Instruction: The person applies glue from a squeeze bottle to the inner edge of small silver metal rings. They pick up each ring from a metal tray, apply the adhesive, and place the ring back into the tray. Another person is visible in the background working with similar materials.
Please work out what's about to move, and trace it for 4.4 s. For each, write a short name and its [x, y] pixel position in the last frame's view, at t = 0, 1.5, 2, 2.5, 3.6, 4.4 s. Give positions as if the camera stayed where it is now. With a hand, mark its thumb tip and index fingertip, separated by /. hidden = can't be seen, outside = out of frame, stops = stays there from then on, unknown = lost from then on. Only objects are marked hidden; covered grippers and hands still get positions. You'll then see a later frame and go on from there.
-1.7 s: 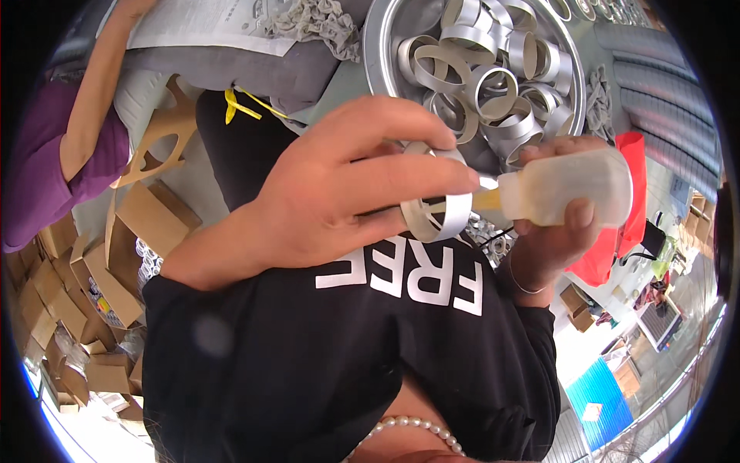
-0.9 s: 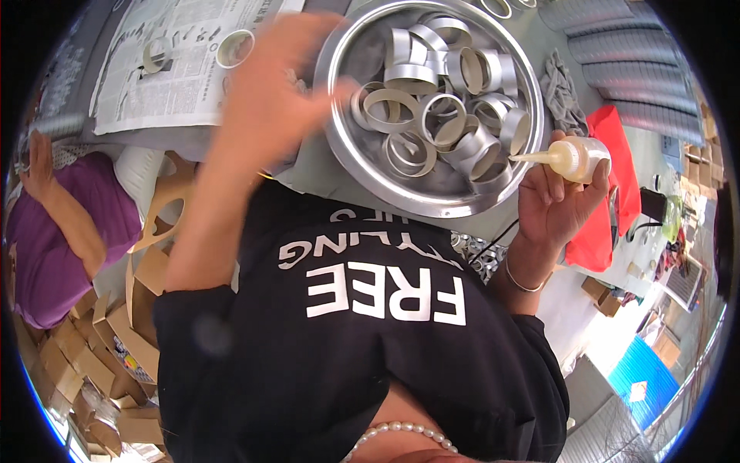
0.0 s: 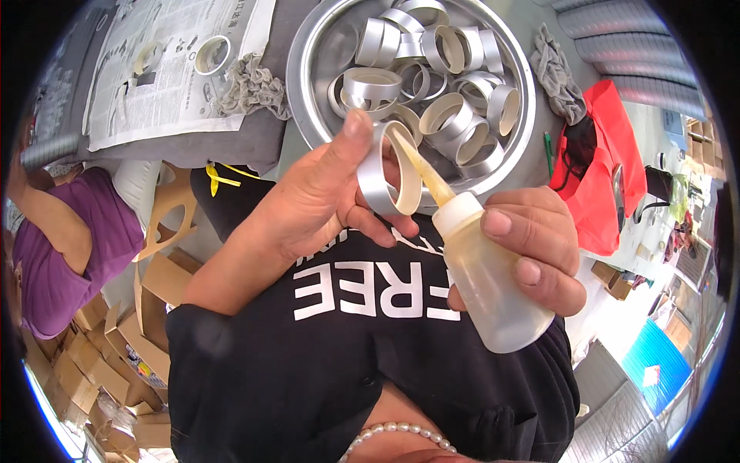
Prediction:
translucent glue squeeze bottle: [491, 273] [565, 136] [577, 140] [534, 250] [550, 168] [560, 125]
silver metal ring: [388, 168] hidden [168, 28] [168, 28] hidden hidden
silver metal ring: [372, 43] [372, 43] [372, 43] [383, 138] [416, 201] [150, 27]
left hand: [351, 106]/[413, 151] [254, 54]/[214, 16] [371, 62]/[382, 9] [342, 76]/[411, 115] [407, 216]/[432, 180] [384, 102]/[375, 69]
right hand: [459, 276]/[531, 260] [594, 136]/[552, 107] [612, 150]/[573, 111] [496, 275]/[589, 217] [569, 172]/[538, 122] [594, 126]/[552, 100]

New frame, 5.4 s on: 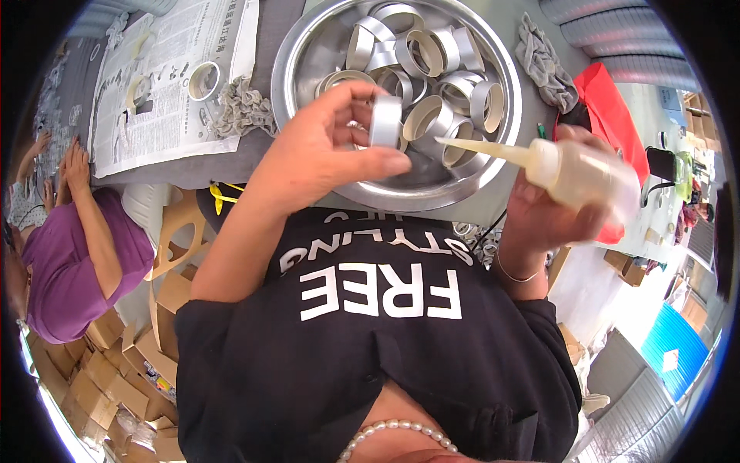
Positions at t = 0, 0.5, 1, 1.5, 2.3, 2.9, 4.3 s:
translucent glue squeeze bottle: [580, 179] [480, 251] [480, 264] [522, 254] [530, 131] [549, 139] [559, 129]
silver metal ring: [385, 125] [379, 174] [380, 168] [392, 184] [312, 186] [233, 107] [130, 94]
left hand: [393, 148]/[390, 106] [340, 121]/[397, 150] [344, 124]/[398, 140] [402, 233]/[400, 127] [257, 160]/[396, 142] [233, 118]/[233, 83] [337, 151]/[342, 107]
right hand: [604, 210]/[590, 130] [447, 250]/[512, 238] [462, 248]/[513, 249] [486, 296]/[550, 212] [566, 117]/[512, 101] [582, 133]/[531, 112] [600, 132]/[549, 98]

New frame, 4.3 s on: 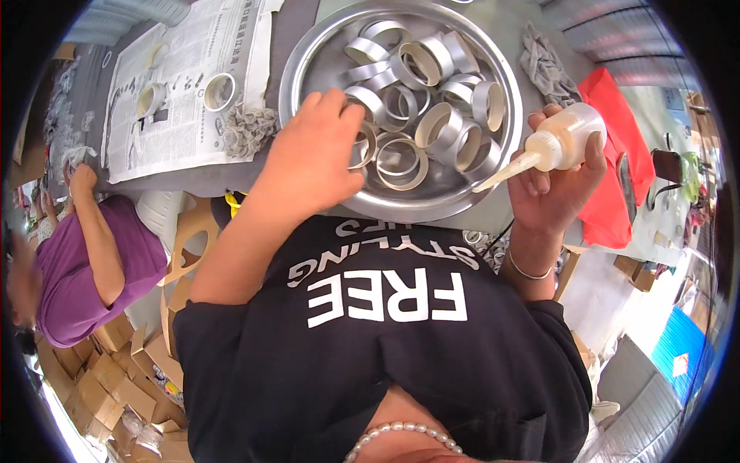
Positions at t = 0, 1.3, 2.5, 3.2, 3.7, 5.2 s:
translucent glue squeeze bottle: [564, 138] [465, 279] [511, 152] [552, 138] [552, 143] [484, 261]
silver metal ring: [356, 145] [379, 199] [414, 227] [165, 115] stops
silver metal ring: hidden [349, 123] [349, 123] [349, 123] [318, 168] [378, 239]
left hand: [351, 162]/[356, 119] [332, 167]/[397, 191] [384, 237]/[420, 227] [363, 146]/[315, 78] [335, 190]/[313, 134] [375, 263]/[376, 196]
right hand: [603, 139]/[554, 107] [453, 260]/[483, 259] [538, 131]/[484, 123] [587, 136]/[538, 110] [590, 142]/[538, 112] [467, 308]/[502, 198]

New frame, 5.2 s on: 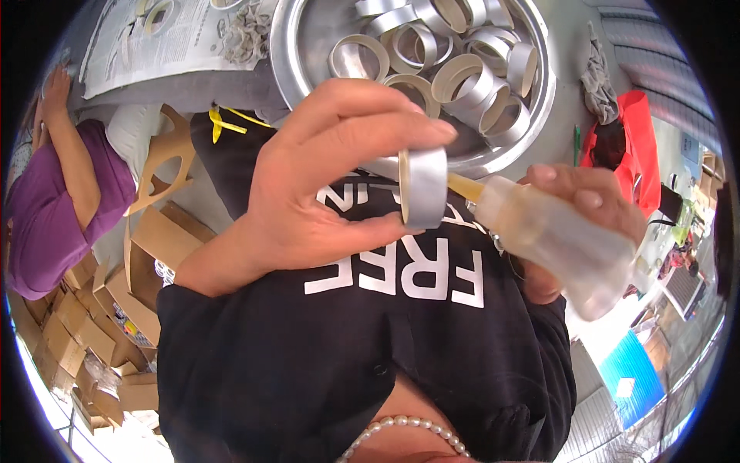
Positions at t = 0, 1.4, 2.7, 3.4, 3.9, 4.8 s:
translucent glue squeeze bottle: [555, 243] [613, 152] [567, 210] [597, 136] [606, 140] [595, 145]
silver metal ring: [423, 185] [142, 48] stops
silver metal ring: [410, 96] [406, 95] [438, 175] [197, 62] [178, 18] [178, 18]
left hand: [400, 214]/[433, 130] [403, 125]/[401, 63] [415, 186]/[457, 133] [216, 72]/[182, 41] [424, 85]/[424, 49] [361, 114]/[399, 54]
right hand: [521, 293]/[590, 180] [648, 172]/[606, 113] [557, 227]/[589, 148] [628, 144]/[588, 103] [638, 154]/[602, 108] [625, 159]/[592, 116]

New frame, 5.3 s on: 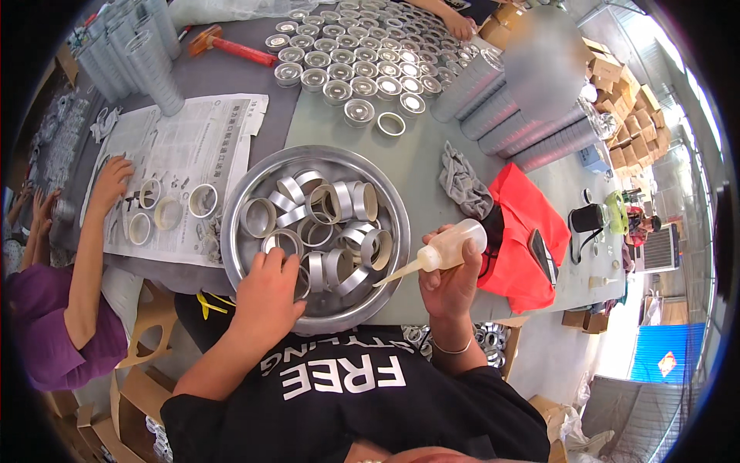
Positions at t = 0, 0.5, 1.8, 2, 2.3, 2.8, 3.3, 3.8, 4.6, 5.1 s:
translucent glue squeeze bottle: [452, 245] [426, 338] [428, 241] [456, 237] stops
silver metal ring: [293, 281] [323, 291] [320, 310] [190, 258] [160, 213] stops
left hand: [300, 306]/[295, 262] [289, 271]/[331, 280] [306, 321]/[311, 284] [206, 270]/[186, 236] [239, 249]/[217, 214] [289, 268]/[282, 239] [291, 262]/[281, 231] [294, 260]/[287, 226] [267, 237]/[269, 216] [327, 287]/[313, 242]
right hand: [478, 242]/[446, 228] [412, 365]/[450, 303] [449, 224]/[409, 228] [479, 225]/[438, 220] [480, 228]/[439, 222] [479, 231]/[437, 222] [476, 236]/[442, 225] [474, 233]/[444, 221] [476, 234]/[448, 221] [480, 236]/[444, 222]

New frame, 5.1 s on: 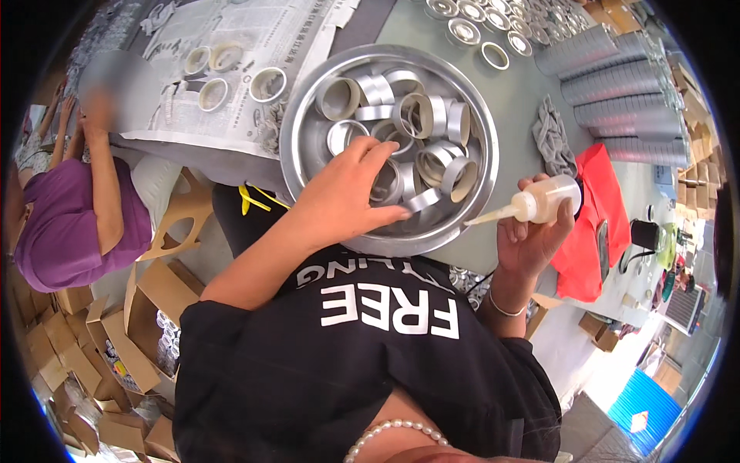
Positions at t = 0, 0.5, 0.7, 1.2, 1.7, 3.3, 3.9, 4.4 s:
translucent glue squeeze bottle: [547, 200] [528, 280] [518, 281] [480, 295] [477, 291] [544, 199] [459, 287] [502, 262]
silver metal ring: [385, 183] [393, 199] [392, 204] [401, 217] [405, 215] [224, 98] hidden hidden
silver metal ring: hidden [357, 170] [357, 170] [357, 170] [357, 170] [357, 169] [388, 217] [405, 237]
left hand: [398, 203]/[393, 149] [394, 197]/[404, 170] [391, 210]/[400, 169] [381, 200]/[412, 206] [404, 246]/[416, 186] [359, 195]/[362, 142] [388, 214]/[400, 196] [396, 250]/[416, 206]
right hand: [572, 203]/[540, 174] [503, 316]/[571, 248] [475, 317]/[551, 258] [442, 315]/[507, 280] [462, 282]/[496, 270] [576, 204]/[537, 171] [432, 288]/[480, 270] [485, 276]/[520, 222]

